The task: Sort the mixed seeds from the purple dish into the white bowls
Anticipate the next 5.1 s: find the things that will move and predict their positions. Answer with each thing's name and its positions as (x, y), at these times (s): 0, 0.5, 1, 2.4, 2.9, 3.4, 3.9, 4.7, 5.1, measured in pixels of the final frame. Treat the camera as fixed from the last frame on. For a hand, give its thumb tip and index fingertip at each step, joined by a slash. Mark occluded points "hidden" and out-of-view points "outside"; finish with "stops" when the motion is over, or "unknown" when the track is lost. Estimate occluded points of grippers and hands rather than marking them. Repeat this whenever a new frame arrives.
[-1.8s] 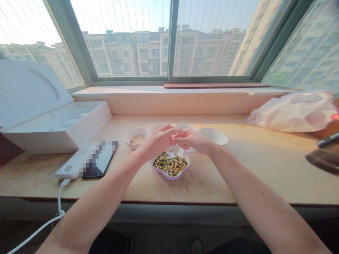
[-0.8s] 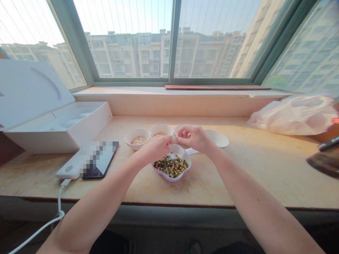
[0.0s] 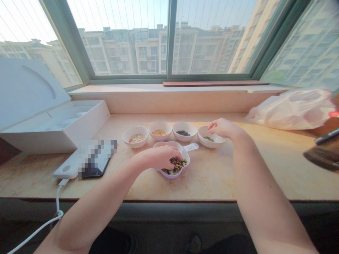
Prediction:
small black bean: hidden (176, 163) (175, 158) (184, 125) hidden hidden hidden hidden hidden
small green bean: hidden hidden hidden hidden hidden (169, 158) (170, 156) (174, 138) (171, 142)
left hand: (172, 165)/(181, 166) (171, 160)/(178, 168) (175, 161)/(182, 166) (169, 173)/(173, 163) (163, 160)/(172, 166) (163, 157)/(175, 162) (164, 155)/(182, 156) (171, 139)/(179, 134) (176, 144)/(181, 142)
right hand: (211, 134)/(208, 134) (209, 134)/(206, 133) (205, 130)/(206, 131) (187, 126)/(183, 127) (186, 129)/(183, 127) (184, 129)/(183, 128) (184, 128)/(183, 127) (176, 137)/(175, 141) (170, 146)/(178, 149)

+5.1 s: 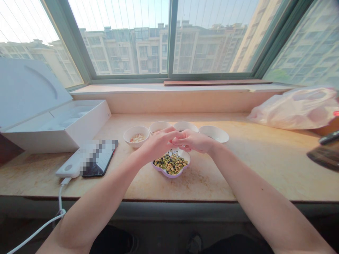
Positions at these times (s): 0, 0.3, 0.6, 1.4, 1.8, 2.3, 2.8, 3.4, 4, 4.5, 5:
small green bean: (172, 142) (181, 127) (207, 123) hidden hidden hidden hidden hidden hidden hidden hidden
small green bean: hidden hidden hidden (168, 162) (168, 158) (171, 147) (172, 137) (192, 123) (213, 132) hidden hidden
small green bean: hidden hidden hidden hidden hidden hidden hidden hidden hidden (169, 158) (173, 144)
left hand: (177, 143)/(182, 141) (170, 147)/(174, 140) (163, 165)/(172, 162) (163, 159)/(168, 166) (164, 158)/(173, 165) (168, 147)/(175, 149) (173, 137)/(176, 138) (165, 156)/(174, 159) (164, 161)/(170, 169) (163, 157)/(175, 164) (170, 143)/(185, 140)
right hand: (171, 145)/(179, 148) (179, 128)/(182, 132) (207, 124)/(206, 126) (210, 126)/(213, 132) (209, 125)/(211, 130) (194, 124)/(192, 126) (170, 140)/(174, 145) (194, 125)/(191, 127) (216, 135)/(216, 137) (216, 132)/(210, 131) (185, 128)/(183, 129)

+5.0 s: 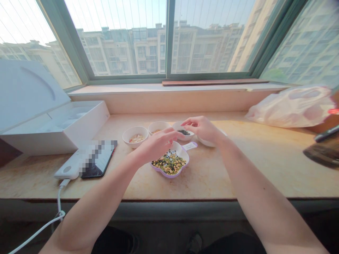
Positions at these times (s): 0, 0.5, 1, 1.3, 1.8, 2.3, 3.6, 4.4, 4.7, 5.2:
small green bean: (172, 144) (172, 139) (182, 124) (207, 118) (210, 128) hidden hidden hidden hidden hidden
small green bean: hidden hidden hidden hidden hidden (173, 164) (171, 137) (207, 128) (208, 128) hidden
left hand: (169, 143)/(184, 139) (175, 140)/(182, 138) (170, 164)/(176, 157) (173, 173)/(179, 165) (168, 161)/(175, 168) (170, 162)/(175, 169) (174, 138)/(169, 141) (174, 172)/(177, 166) (171, 164)/(175, 169) (166, 157)/(180, 162)
right hand: (184, 127)/(181, 129) (170, 140)/(176, 147) (184, 126)/(183, 127) (209, 119)/(206, 121) (212, 130)/(209, 130) (207, 133)/(208, 133) (171, 139)/(176, 144) (208, 130)/(205, 131) (209, 132)/(207, 132) (207, 135)/(206, 135)

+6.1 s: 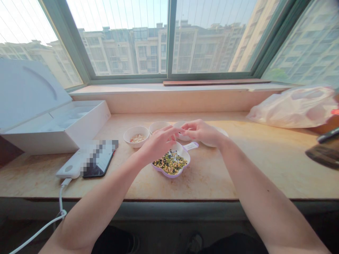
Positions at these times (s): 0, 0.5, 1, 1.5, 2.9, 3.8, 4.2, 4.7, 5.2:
small green bean: (174, 142) (173, 140) (176, 136) (178, 132) (202, 124) hidden hidden hidden hidden
small black bean: hidden hidden hidden hidden (174, 163) (173, 136) (174, 131) (185, 128) hidden
left hand: (173, 141)/(184, 134) (176, 139)/(184, 135) (170, 154)/(172, 150) (169, 170)/(177, 162) (172, 164)/(172, 166) (174, 138)/(172, 142) (172, 137)/(174, 129) (167, 169)/(171, 163) (163, 156)/(169, 165)
right hand: (181, 133)/(179, 134) (172, 142)/(176, 145) (174, 136)/(177, 136) (177, 133)/(179, 134) (203, 124)/(205, 128) (172, 138)/(176, 145) (173, 132)/(175, 137) (186, 128)/(183, 131) (183, 129)/(182, 130)

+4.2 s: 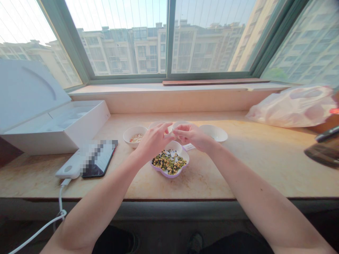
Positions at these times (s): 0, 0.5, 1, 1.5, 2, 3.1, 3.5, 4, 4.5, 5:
small black bean: (174, 131) (184, 128) hidden hidden hidden hidden hidden hidden hidden hidden
small green bean: hidden hidden hidden (168, 156) (169, 154) (172, 141) (178, 130) (206, 125) hidden hidden
small black bean: hidden hidden hidden hidden hidden hidden hidden hidden (170, 159) (172, 152)
left hand: (172, 137)/(174, 129) (167, 169)/(171, 163) (163, 156)/(169, 165) (163, 154)/(176, 158) (165, 151)/(179, 153) (176, 141)/(182, 139) (169, 157)/(172, 154) (165, 160)/(173, 164) (165, 157)/(173, 165) (167, 151)/(183, 152)
right hand: (172, 132)/(174, 137) (185, 128)/(182, 131) (183, 129)/(182, 130) (182, 129)/(181, 129) (182, 129)/(181, 129) (169, 144)/(174, 147) (178, 130)/(179, 131) (208, 127)/(205, 128) (211, 135)/(210, 135) (210, 131)/(207, 130)

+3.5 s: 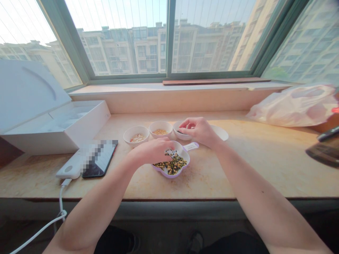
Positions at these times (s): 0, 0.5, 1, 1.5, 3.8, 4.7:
small green bean: (179, 130) (206, 124) hidden hidden hidden hidden
small black bean: hidden hidden (170, 159) (172, 151) (174, 130) hidden
left hand: (169, 157)/(172, 154) (165, 159)/(174, 164) (165, 157)/(174, 165) (167, 151)/(184, 152) (169, 159)/(176, 164) (167, 156)/(183, 161)
right hand: (179, 130)/(180, 131) (208, 127)/(205, 128) (212, 134)/(210, 134) (210, 131)/(207, 130) (175, 131)/(172, 132) (186, 121)/(183, 123)

